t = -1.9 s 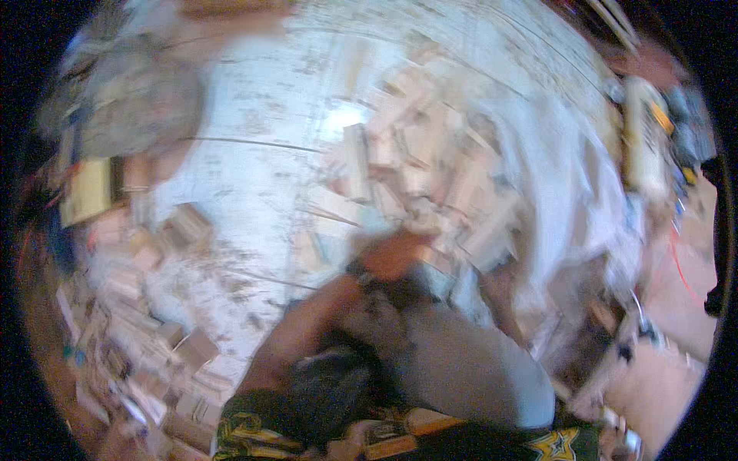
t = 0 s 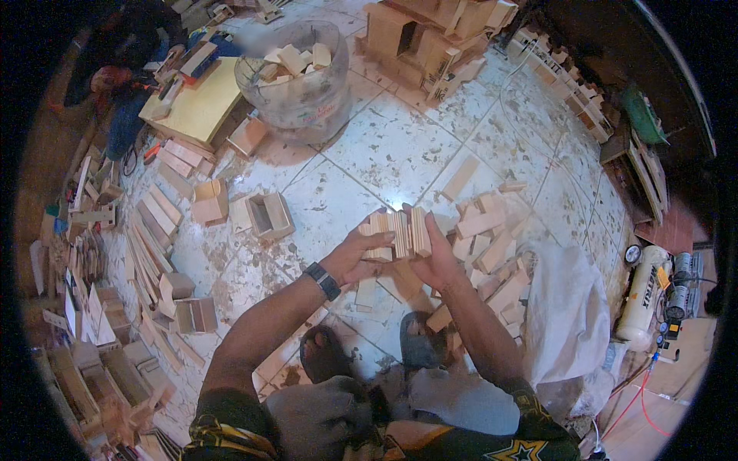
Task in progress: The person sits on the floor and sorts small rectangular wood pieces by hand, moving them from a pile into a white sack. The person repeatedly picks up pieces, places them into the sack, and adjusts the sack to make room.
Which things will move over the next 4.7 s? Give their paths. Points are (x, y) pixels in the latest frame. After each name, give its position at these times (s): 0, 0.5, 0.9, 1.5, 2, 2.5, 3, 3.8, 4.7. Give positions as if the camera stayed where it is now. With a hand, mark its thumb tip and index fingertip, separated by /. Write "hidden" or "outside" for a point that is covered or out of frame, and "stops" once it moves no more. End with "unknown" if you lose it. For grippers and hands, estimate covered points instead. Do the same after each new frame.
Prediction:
white woven sack: (565, 311) (565, 311) (565, 311) (565, 311) (565, 311) (565, 311) (565, 311) (589, 330) (587, 335)
stack of small plywood blocks: (398, 234) (401, 244) (377, 222) hidden hidden hidden hidden hidden hidden
left hand: (391, 234)/(392, 213) (390, 247)/(390, 225) (382, 228)/(378, 202) (290, 180)/(274, 156) (375, 308)/(377, 277) (472, 330)/(486, 293) (503, 276)/(511, 264) (513, 237)/(512, 234) (597, 217)/(592, 215)
right hand: (429, 214)/(401, 210) (429, 228)/(421, 228) (395, 220)/(406, 209) (385, 196)/(399, 168) (404, 287)/(402, 268) (482, 324)/(515, 306) (450, 374)/(457, 384) (519, 413)/(515, 404) (569, 420)/(576, 415)

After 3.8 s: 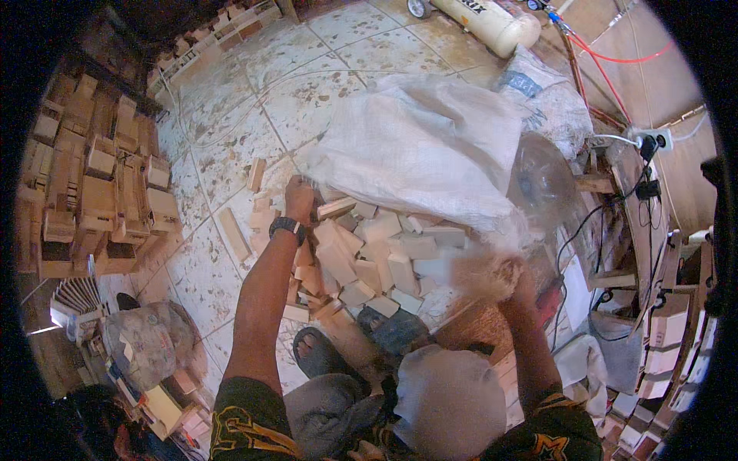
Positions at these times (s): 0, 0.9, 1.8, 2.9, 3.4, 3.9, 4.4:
white woven sack: (421, 150) (425, 156) (406, 155) stops
small wood block: hidden hidden hidden (313, 218) (121, 345) hidden hidden
left hand: (309, 183)/(309, 180) (284, 92)/(288, 94) (299, 177)/(278, 163) (309, 238)/(320, 223) (130, 335)/(117, 345) (301, 240)/(271, 232) (298, 253)/(289, 235)
right hand: (514, 257)/(501, 256) (568, 189)/(569, 173) (403, 248)/(410, 243) (380, 246)/(383, 240) (433, 244)/(444, 236) (410, 233)/(414, 224) (406, 235)/(398, 238)

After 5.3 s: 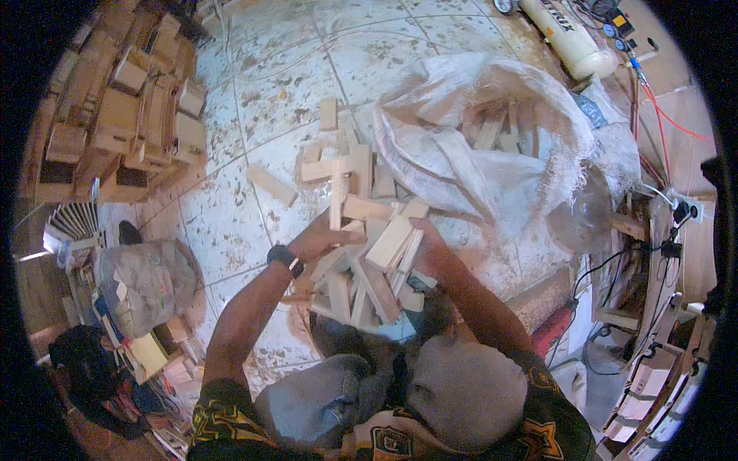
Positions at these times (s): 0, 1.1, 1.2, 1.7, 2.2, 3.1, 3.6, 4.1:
white woven sack: (484, 138) (484, 138) (484, 138) (500, 138) (496, 130) (496, 130) (496, 130) (486, 132)
large bunch of wood offcuts: (378, 230) (487, 114) (484, 114) (490, 125) (490, 125) (490, 125) hidden hidden
handful of flat wood pieces: hidden hidden hidden hidden (365, 188) (357, 191) (415, 127) (486, 123)
left hand: (360, 238)/(358, 211) (470, 134)/(464, 108) (461, 137)/(452, 119) (430, 42)/(412, 49) (369, 101)/(358, 89) (353, 190)/(345, 194) (403, 127)/(417, 126) (370, 117)/(369, 108)
right hand: (411, 219)/(394, 220) (513, 120)/(523, 109) (510, 123)/(528, 110) (585, 132)/(593, 134) (497, 185)/(515, 166) (380, 189)/(377, 187) (456, 107)/(449, 96) (548, 159)/(546, 153)

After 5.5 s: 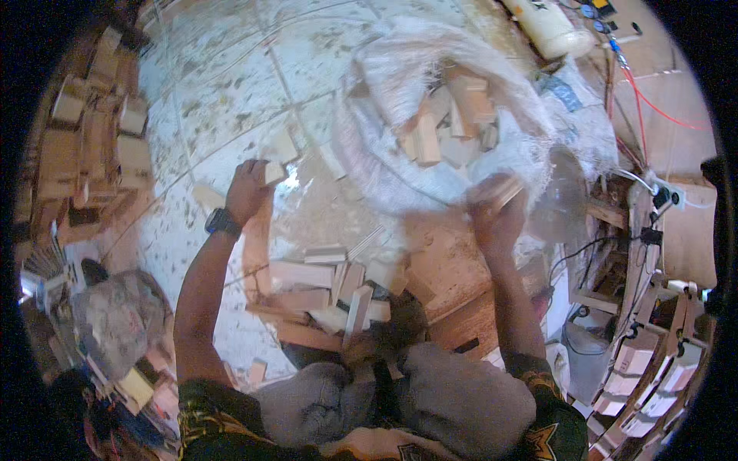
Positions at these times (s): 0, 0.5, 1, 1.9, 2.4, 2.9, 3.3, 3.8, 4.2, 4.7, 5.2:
white woven sack: (438, 121) (438, 121) (438, 121) (438, 121) (437, 138) stops
long flat wood strip: (208, 196) (208, 196) (197, 196) (388, 187) (457, 123) hidden hidden hidden hidden hidden hidden
handful of small wood blocks: (273, 173) (278, 125) (223, 158) (363, 131) (425, 111) hidden hidden hidden hidden hidden hidden
few short wood blocks: (503, 194) (330, 193) (325, 169) (459, 169) hidden hidden hidden hidden hidden hidden hidden
short wood offcuts: hidden hidden hidden (388, 281) (388, 281) (379, 274) (392, 278) (415, 274) (463, 179) (463, 179) hidden
bunch of wood strips and blocks: (334, 290) (334, 290) (334, 290) (334, 290) (334, 290) (334, 290) (333, 290) (337, 295) (342, 294) (338, 296) (337, 311)
left hand: (268, 187)/(265, 160) (295, 127)/(267, 124) (246, 164)/(219, 163) (384, 169)/(362, 109) (412, 155)/(399, 109) (307, 286)/(315, 242) (314, 277)/(329, 246) (316, 288)/(321, 257) (322, 291)/(328, 257) (325, 287)/(326, 264) (312, 329)/(330, 269)
right hand: (466, 194)/(488, 179) (336, 201)/(340, 182) (330, 182)/(339, 161) (459, 170)/(477, 144) (462, 189)/(481, 165) (386, 284)/(397, 253) (404, 274)/(414, 261) (412, 282)/(426, 262) (413, 288)/(421, 269) (385, 313)/(391, 284) (365, 338)/(350, 314)

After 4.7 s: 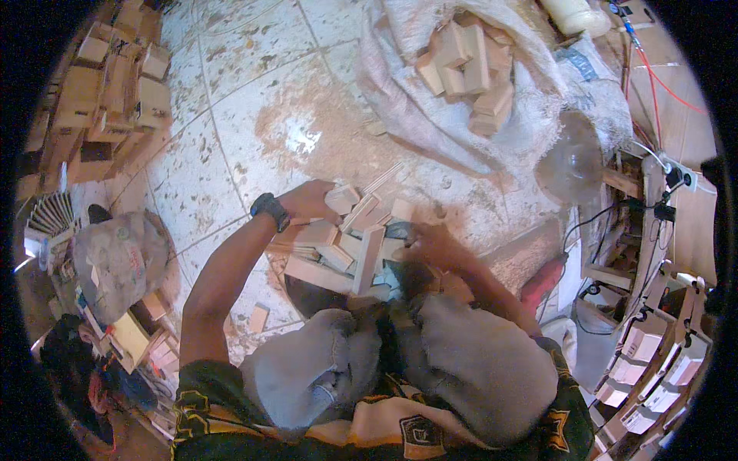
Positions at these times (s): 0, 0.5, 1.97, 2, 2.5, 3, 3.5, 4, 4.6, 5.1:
white woven sack: (461, 81) (461, 81) (461, 81) (461, 81) (477, 77) (501, 84) (461, 101) stops
bunch of wood strips and blocks: (352, 230) (350, 244) (539, 43) (544, 41) (559, 48) (559, 48) hidden hidden hidden hidden
left hand: (338, 225)/(340, 204) (321, 264)/(345, 204) (473, 41)/(459, 11) (468, 38)/(453, 6) outside outside/(397, 5) (349, 39)/(360, 49) (346, 43)/(326, 29) (366, 40)/(343, 29) (353, 97)/(341, 70)
right hand: (399, 252)/(407, 225) (377, 277)/(362, 255) (510, 51)/(520, 48) (517, 56)/(528, 56) (582, 97)/(583, 96) (625, 117)/(630, 115) (595, 40)/(606, 35) outside outside unknown

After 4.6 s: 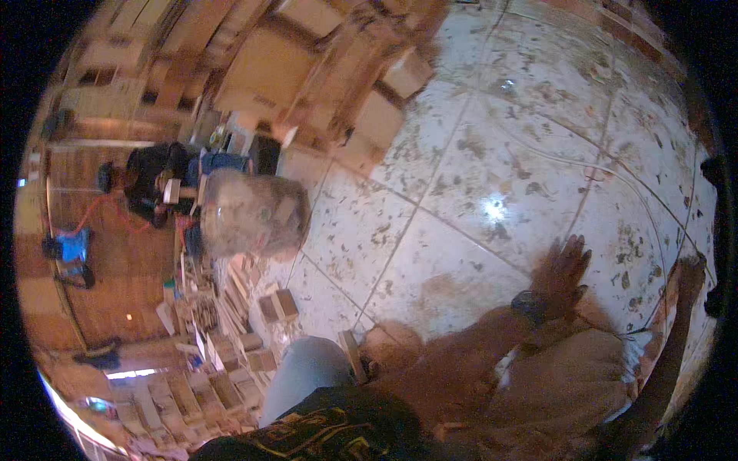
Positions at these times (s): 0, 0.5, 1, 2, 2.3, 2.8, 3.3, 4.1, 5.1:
white woven sack: (571, 386) (571, 386) (571, 386) (571, 386) (571, 386) (571, 386) (583, 406) (541, 435) (556, 422)
wide wood block: (690, 267) (126, 286) hidden hidden hidden hidden hidden hidden hidden
handful of pale wood blocks: hidden hidden hidden (395, 347) (382, 391) (378, 398) outside hidden hidden
small wood piece: hidden hidden hidden hidden hidden hidden hidden (466, 420) outside
left hand: (583, 290)/(586, 251) (497, 356)/(523, 323) (381, 368)/(388, 336) (388, 365)/(391, 342) (371, 388)/(383, 391) (373, 396)/(386, 387) outside (416, 414)/(434, 403) (455, 428)/(461, 428)
right hand: (685, 260)/(691, 256) (105, 280)/(89, 242) (379, 365)/(408, 339) (396, 398)/(416, 381) (417, 393)/(435, 373) (414, 395)/(427, 389) outside (446, 420)/(471, 415) outside

